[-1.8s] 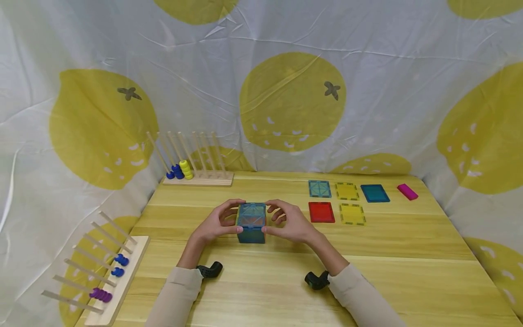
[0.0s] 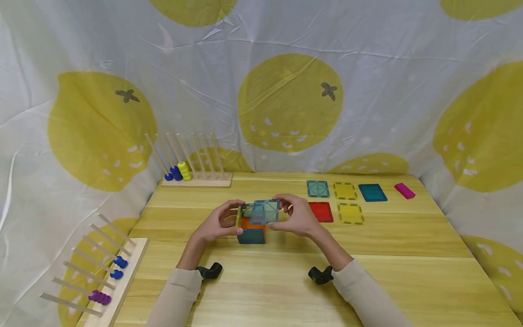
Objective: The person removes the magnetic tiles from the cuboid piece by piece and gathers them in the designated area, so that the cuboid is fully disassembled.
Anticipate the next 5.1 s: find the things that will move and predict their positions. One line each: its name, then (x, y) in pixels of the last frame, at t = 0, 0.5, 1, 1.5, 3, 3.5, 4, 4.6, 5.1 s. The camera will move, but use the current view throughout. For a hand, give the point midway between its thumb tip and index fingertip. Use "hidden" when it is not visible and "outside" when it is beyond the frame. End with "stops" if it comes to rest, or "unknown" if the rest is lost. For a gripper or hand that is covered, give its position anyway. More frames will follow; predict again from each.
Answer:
light blue translucent square tile: (265, 212) (296, 211) (335, 211) (365, 214) (385, 216) stops
right hand: (264, 213) (295, 213) (334, 212) (364, 214) (384, 218) (384, 217) (376, 205) (329, 209) (286, 220)

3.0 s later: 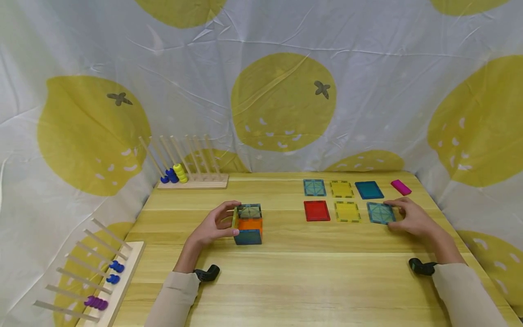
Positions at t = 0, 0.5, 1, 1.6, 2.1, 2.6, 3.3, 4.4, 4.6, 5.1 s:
dark blue square tile: (248, 237) (248, 237) (248, 237) (248, 237) (248, 237) (248, 237) (250, 234) (256, 233) (261, 229) (283, 225)
right hand: (380, 215) (380, 214) (372, 203) (325, 208) (283, 220) (259, 228) (245, 232) (245, 227) (254, 222) (280, 217)

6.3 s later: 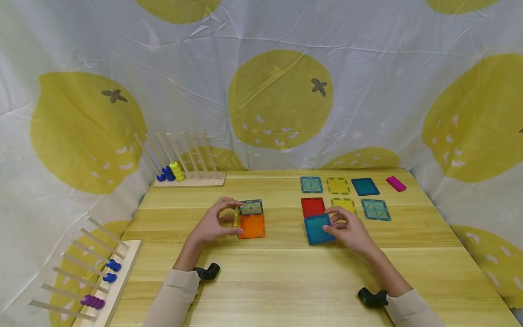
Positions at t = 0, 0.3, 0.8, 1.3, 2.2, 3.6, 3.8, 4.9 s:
light blue translucent square tile: (251, 207) (251, 207) (251, 207) (251, 207) (251, 207) (252, 210) (253, 210) (268, 203)
right hand: (319, 221) (321, 227) (320, 228) (320, 227) (285, 209) (247, 207) (245, 207) (265, 199)

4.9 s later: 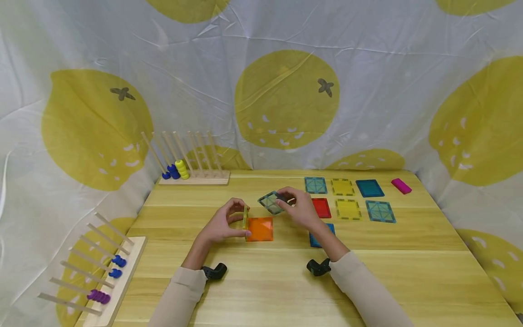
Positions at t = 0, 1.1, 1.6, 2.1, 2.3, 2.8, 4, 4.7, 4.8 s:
light blue translucent square tile: (273, 203) (350, 217) (359, 230) (359, 237) stops
right hand: (270, 198) (351, 209) (361, 221) (357, 228) (356, 230) (356, 230) (294, 213) (265, 223) (263, 223)

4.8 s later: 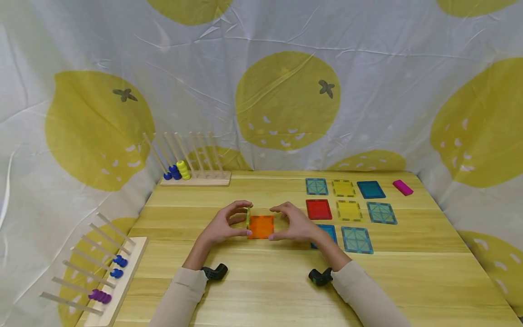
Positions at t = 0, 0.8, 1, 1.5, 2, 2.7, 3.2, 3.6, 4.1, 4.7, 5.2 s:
orange square tile: (261, 227) (262, 228) (263, 229) (268, 230) (287, 223) (333, 223) (362, 229) (383, 236) (392, 240) stops
yellow translucent square tile: (248, 220) (249, 219) (250, 220) (249, 219) (249, 219) (249, 219) (249, 219) (250, 219) (250, 219) (251, 219) (270, 225)
left hand: (245, 219) (246, 219) (246, 219) (246, 218) (245, 218) (245, 218) (245, 218) (245, 217) (246, 218) (248, 217) (268, 227)
right hand: (264, 224) (257, 228) (258, 230) (263, 231) (280, 224) (327, 226) (355, 231) (377, 236) (387, 243) stops

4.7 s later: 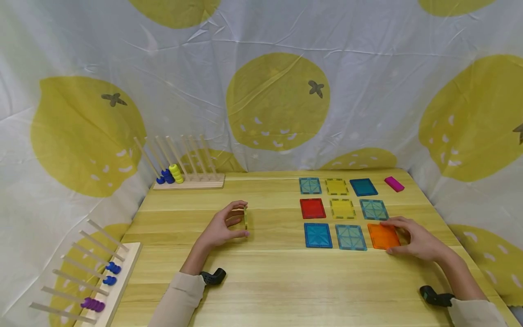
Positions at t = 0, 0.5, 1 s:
yellow translucent square tile: (245, 221) (264, 226) (304, 256)
left hand: (242, 219) (262, 227) (304, 258)

